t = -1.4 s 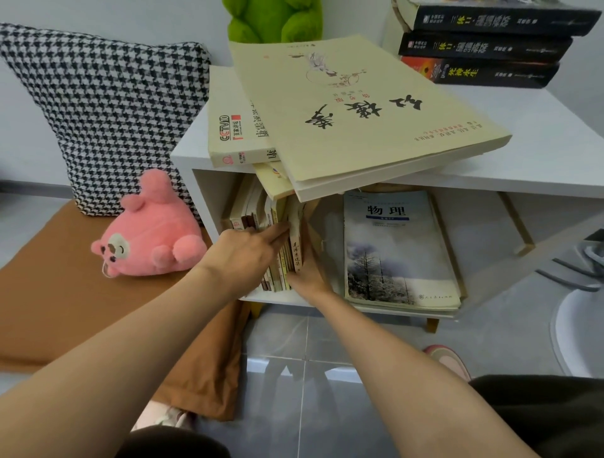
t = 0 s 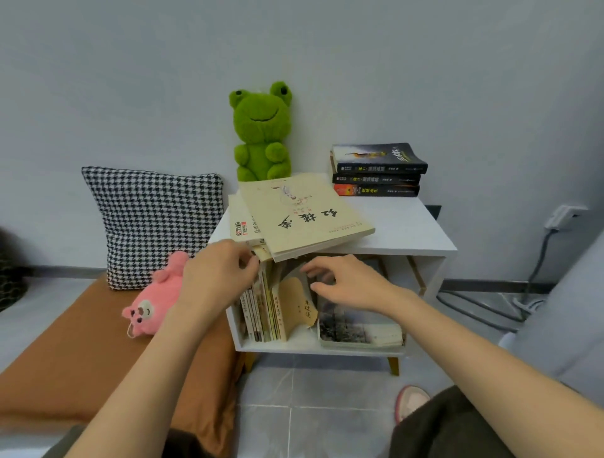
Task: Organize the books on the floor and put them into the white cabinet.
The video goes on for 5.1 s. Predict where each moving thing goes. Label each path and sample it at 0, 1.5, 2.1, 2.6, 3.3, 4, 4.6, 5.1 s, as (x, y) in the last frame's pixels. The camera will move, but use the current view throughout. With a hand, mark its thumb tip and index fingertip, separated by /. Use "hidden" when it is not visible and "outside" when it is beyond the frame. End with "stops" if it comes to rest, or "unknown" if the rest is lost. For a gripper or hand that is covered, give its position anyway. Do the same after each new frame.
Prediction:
cream book with black calligraphy title (红楼梦): (302, 213) (286, 232) (290, 271) (261, 324) (278, 374) (310, 349) (297, 305) (288, 302)
left hand: (255, 253)/(252, 260) (234, 271)/(248, 251) (214, 265)/(211, 247) (228, 294)/(230, 279) (259, 339)/(259, 352) (252, 307)/(273, 281) (259, 314)/(275, 287) (260, 312)/(276, 285)
right hand: (311, 283)/(298, 268) (326, 274)/(316, 225) (306, 287)/(298, 256) (285, 366)/(256, 331) (273, 393)/(284, 337) (316, 344)/(315, 307) (302, 298)/(303, 276) (271, 290)/(287, 274)

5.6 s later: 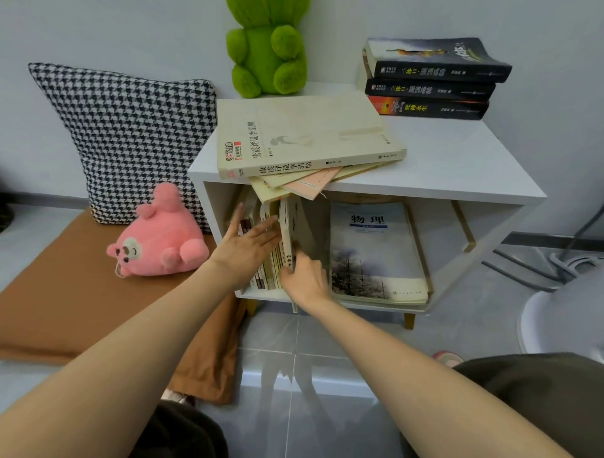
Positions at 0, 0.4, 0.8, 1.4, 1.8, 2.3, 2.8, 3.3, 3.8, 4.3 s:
cream book with black calligraphy title (红楼梦): (289, 244) (294, 237) (291, 233) (289, 238) (290, 242) (306, 264) stops
thick cream book with red logo (康震评说李清照): (307, 132) (307, 132) (307, 132) (307, 132) (307, 132) (307, 132) (305, 128) (305, 130) (307, 140) (342, 199)
left hand: (255, 257)/(284, 228) (253, 248)/(285, 225) (246, 249)/(277, 231) (255, 246)/(285, 225) (254, 250)/(288, 222) (268, 238)/(276, 220) (252, 178)/(254, 125) (236, 171)/(253, 127) (229, 187)/(262, 142) (240, 225)/(289, 182)
right hand: (284, 267)/(287, 256) (291, 265)/(290, 266) (292, 254)/(294, 249) (288, 258)/(296, 242) (296, 265)/(293, 246) (315, 250)/(292, 222) (340, 164)/(322, 131) (303, 161)/(300, 130) (328, 161)/(303, 122) (359, 240)/(347, 161)

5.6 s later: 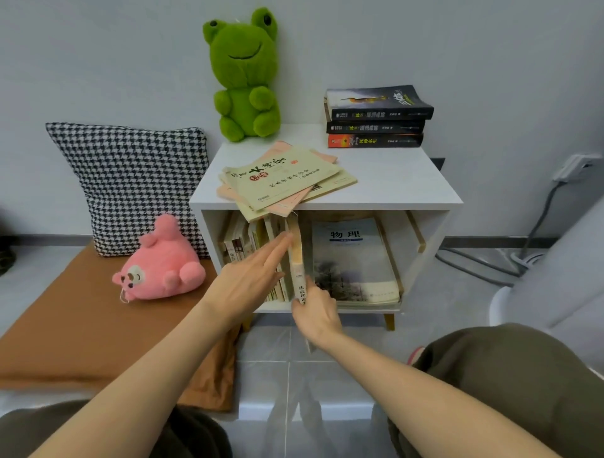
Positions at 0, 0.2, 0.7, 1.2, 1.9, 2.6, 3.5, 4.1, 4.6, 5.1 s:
thick cream book with red logo (康震评说李清照): (298, 269) (306, 255) (293, 250) (288, 252) stops
left hand: (280, 278)/(289, 237) (265, 278)/(276, 242) (259, 282)/(279, 254) (255, 275)/(277, 254) (260, 277)/(275, 254) (247, 236)/(240, 215) (237, 220)/(215, 169) (261, 206)/(237, 191) (238, 198)/(231, 186) (245, 212)/(238, 182)
right hand: (292, 298)/(298, 274) (301, 289)/(308, 267) (290, 259)/(292, 257) (281, 259)/(286, 245) (284, 277)/(284, 248) (305, 243)/(300, 232) (265, 220)/(257, 191) (316, 183)/(305, 180) (324, 184)/(321, 183) (321, 199)/(316, 180)

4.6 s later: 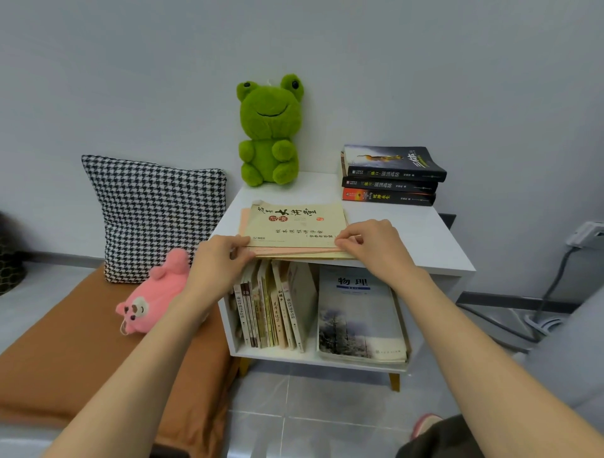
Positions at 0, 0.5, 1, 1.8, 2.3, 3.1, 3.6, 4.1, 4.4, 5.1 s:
stack of thin cream and pink booklets: (294, 229) (295, 233) (296, 228) (332, 204) (340, 188) (313, 218) (296, 321) (304, 343) (306, 314) (302, 295)
left hand: (252, 247)/(247, 234) (258, 262)/(253, 231) (252, 218)/(215, 202) (308, 189)/(279, 159) (296, 199)/(280, 152) (279, 228)/(250, 172) (263, 300)/(263, 271) (288, 322)/(289, 317) (296, 297)/(296, 294) (301, 292)/(299, 289)
right hand: (337, 240)/(334, 238) (333, 256)/(329, 236) (311, 258)/(313, 248) (359, 210)/(365, 187) (368, 202)/(377, 172) (344, 232)/(356, 196) (330, 312)/(326, 293) (331, 352)/(334, 334) (317, 363)/(310, 330) (297, 326)/(302, 301)

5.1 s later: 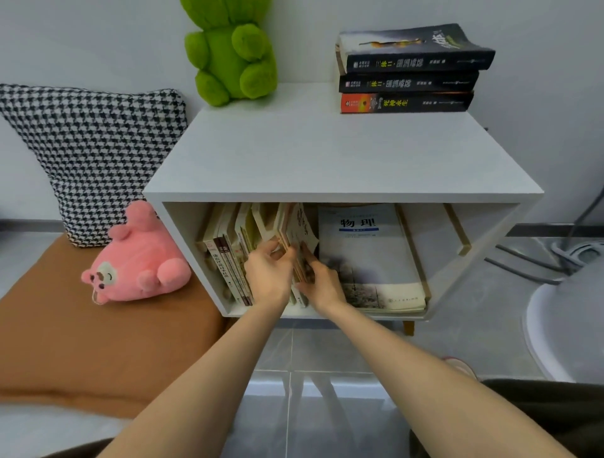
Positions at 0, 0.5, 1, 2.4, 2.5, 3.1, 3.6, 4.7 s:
left hand: (295, 243)/(291, 239) (302, 255)/(296, 255) (281, 258)/(275, 250) unknown
right hand: (294, 282)/(298, 251) (302, 288)/(302, 268) (303, 283)/(306, 269) unknown

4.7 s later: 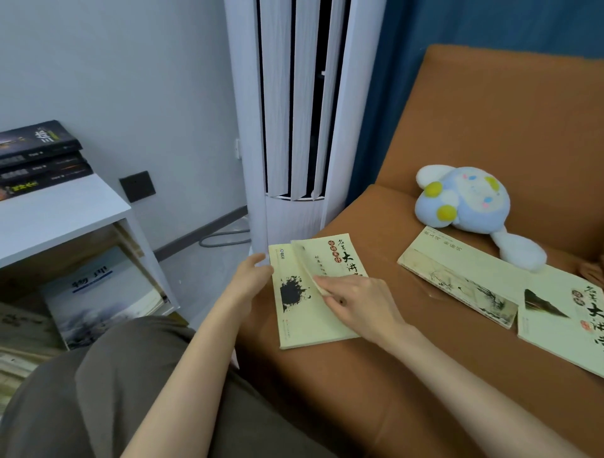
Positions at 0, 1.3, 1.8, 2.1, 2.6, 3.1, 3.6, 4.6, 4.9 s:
pale green book with black ink blot: (307, 302) (303, 296) (246, 243) (99, 187) outside outside (52, 307) (13, 314) outside
thin pale green booklet with calligraphy: (332, 269) (314, 292) (271, 239) (130, 185) outside outside hidden hidden hidden
left hand: (269, 270)/(264, 254) (285, 288)/(275, 273) (250, 239)/(239, 209) (115, 198)/(88, 152) outside outside outside outside outside
right hand: (325, 291)/(310, 280) (317, 307)/(322, 278) (279, 269)/(280, 228) (169, 200)/(162, 171) outside (16, 320)/(0, 340) (70, 292)/(81, 282) (16, 297)/(25, 290) outside

